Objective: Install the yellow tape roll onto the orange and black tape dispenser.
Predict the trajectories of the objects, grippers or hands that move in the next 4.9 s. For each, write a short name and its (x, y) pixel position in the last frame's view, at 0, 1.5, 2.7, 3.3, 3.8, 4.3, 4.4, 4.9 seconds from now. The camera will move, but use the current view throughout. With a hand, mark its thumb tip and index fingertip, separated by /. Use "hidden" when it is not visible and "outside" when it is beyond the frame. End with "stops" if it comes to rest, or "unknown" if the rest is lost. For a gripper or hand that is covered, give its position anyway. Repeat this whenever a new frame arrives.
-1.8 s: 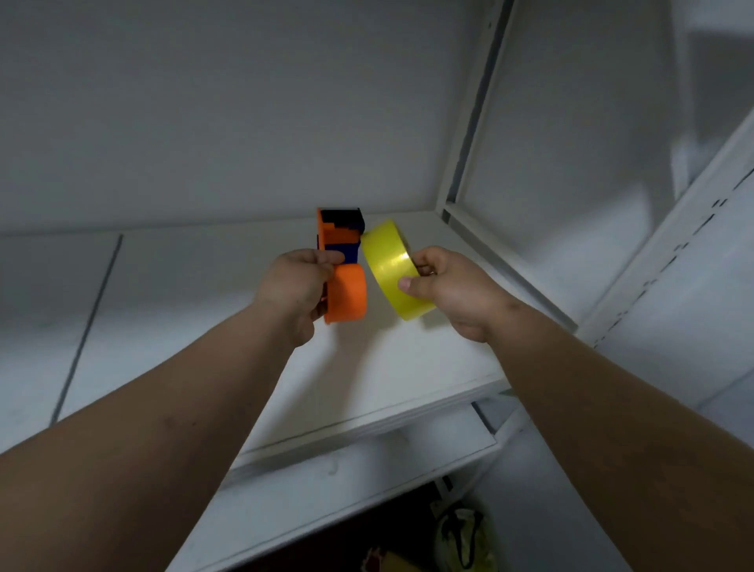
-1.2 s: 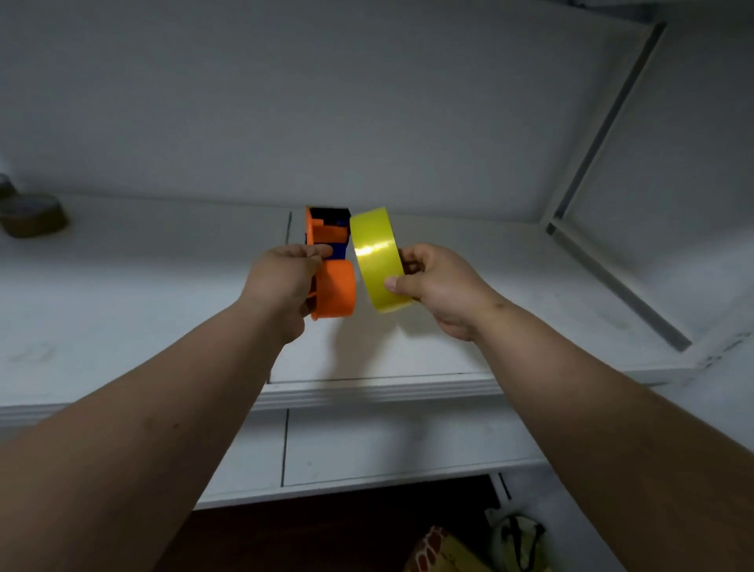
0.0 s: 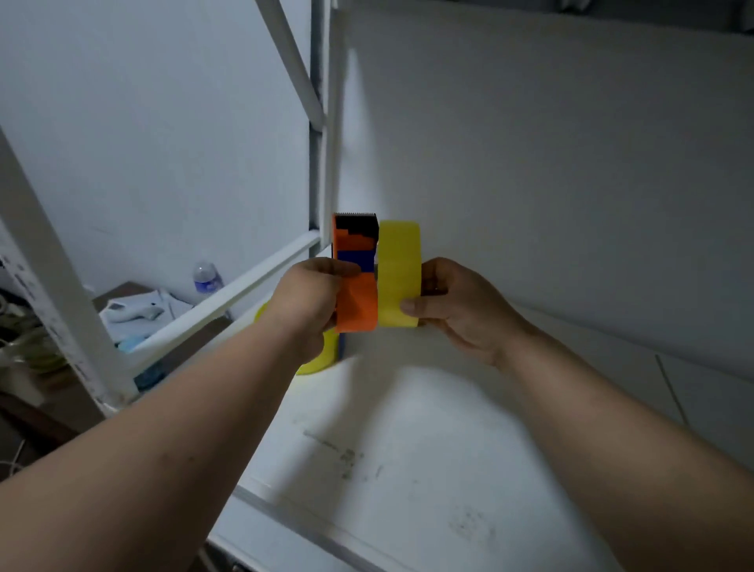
yellow tape roll: (399, 274) (337, 333) (291, 335) (297, 364) (303, 396) (308, 409) (305, 411) (296, 422)
orange and black tape dispenser: (355, 271) (317, 293) (299, 272) (320, 292) (312, 319) (317, 335) (317, 337) (313, 347)
left hand: (337, 289)/(359, 272) (317, 305)/(324, 297) (290, 329)/(320, 275) (301, 310)/(332, 292) (304, 371)/(347, 332) (315, 392)/(340, 356) (314, 379)/(341, 350) (304, 365)/(335, 350)
right hand: (402, 308)/(407, 285) (329, 346)/(334, 330) (314, 290)/(322, 281) (327, 298)/(329, 310) (335, 304)/(348, 332) (353, 330)/(351, 342) (350, 333)/(349, 344) (348, 335)/(344, 349)

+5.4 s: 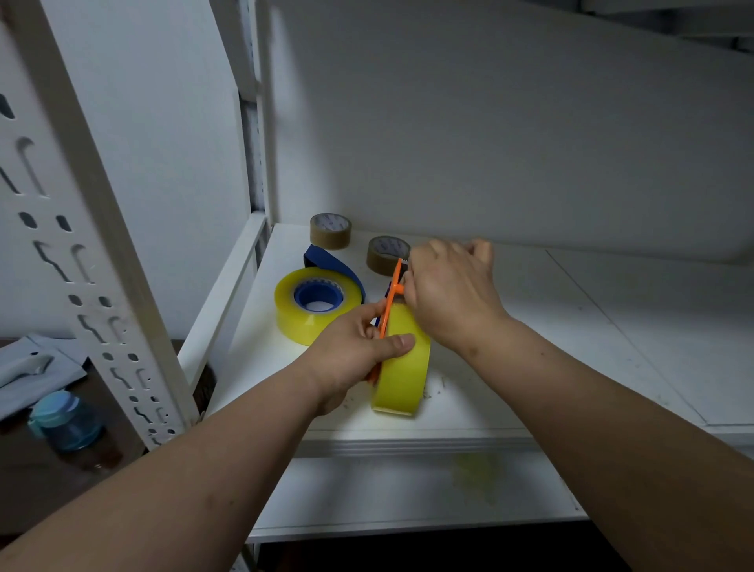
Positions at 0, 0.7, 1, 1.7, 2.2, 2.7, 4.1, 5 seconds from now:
yellow tape roll: (402, 360) (402, 354) (402, 355) (401, 349) (399, 355) (402, 350) (391, 345) (385, 356)
left hand: (414, 338)/(408, 306) (412, 325)/(408, 300) (412, 326)/(402, 303) (410, 308)/(405, 300) (416, 346)/(404, 308) (419, 336)/(400, 305) (406, 310)/(385, 304) (391, 363)/(385, 331)
right hand: (416, 271)/(419, 274) (415, 278)/(434, 279) (410, 268)/(421, 270) (431, 268)/(443, 269) (416, 268)/(423, 260) (410, 300)/(418, 278) (424, 181)/(431, 184) (420, 188)/(429, 190)

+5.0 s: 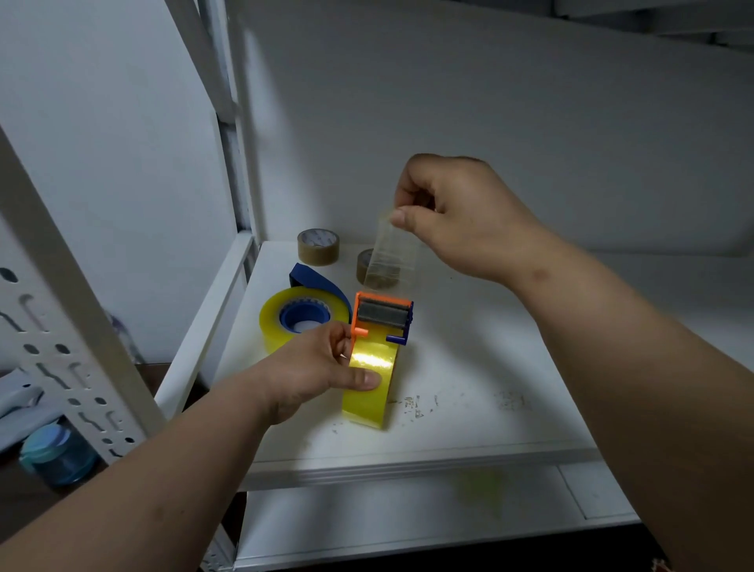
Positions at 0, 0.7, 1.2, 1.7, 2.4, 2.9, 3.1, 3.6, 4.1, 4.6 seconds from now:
yellow tape roll: (371, 377) (365, 396) (359, 414) (358, 414) (367, 395) (369, 400) stops
orange and black tape dispenser: (379, 328) (376, 351) (368, 369) (369, 369) (372, 354) stops
left hand: (376, 386)/(371, 351) (374, 402)/(372, 352) (361, 431)/(364, 363) (361, 428)/(363, 362) (374, 396)/(365, 346) (374, 401)/(366, 348) stops
right hand: (391, 208)/(400, 210) (397, 258)/(402, 258) (371, 331)/(377, 327) (406, 298)/(394, 297) (380, 348)/(353, 317) (403, 371)/(369, 347) (424, 337)/(411, 354) (413, 337)/(416, 364) (404, 322)/(390, 336) (378, 323)/(388, 295)

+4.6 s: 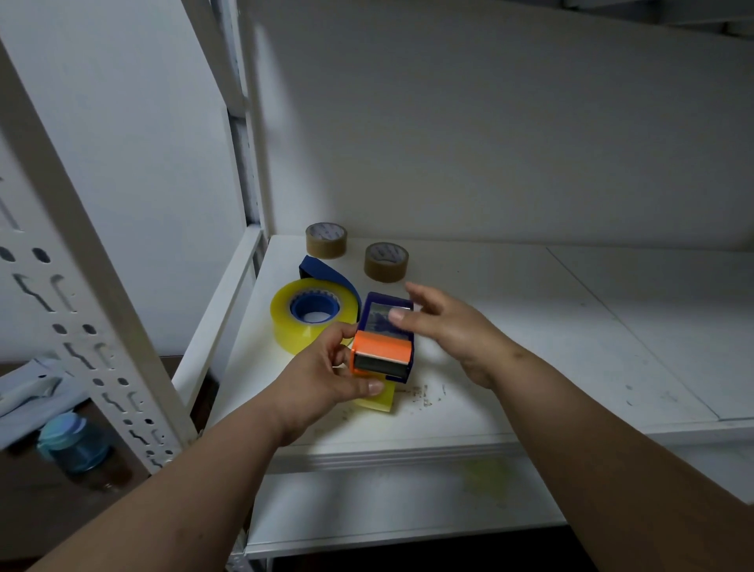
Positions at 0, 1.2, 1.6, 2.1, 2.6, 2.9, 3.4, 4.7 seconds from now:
yellow tape roll: (377, 389) (377, 391) (374, 386) (387, 340) (424, 317) (429, 312) (416, 314) (408, 302)
orange and black tape dispenser: (383, 346) (384, 346) (382, 342) (370, 291) (406, 275) (413, 296) (410, 291) (403, 278)
blue dispenser with yellow tape: (315, 310) (315, 310) (315, 310) (315, 310) (315, 310) (315, 310) (309, 306) (322, 289)
left hand: (381, 388)/(375, 336) (377, 390)/(373, 338) (380, 382)/(378, 333) (381, 311)/(388, 318) (411, 294)/(398, 292) (405, 321)/(401, 300) (394, 325)/(394, 293) (347, 310)/(342, 279)
right hand: (389, 311)/(398, 285) (380, 293)/(389, 296) (416, 290)/(404, 294) (400, 352)/(392, 342) (407, 320)/(432, 322) (392, 342)/(405, 324) (409, 337)/(407, 318) (402, 276)/(404, 264)

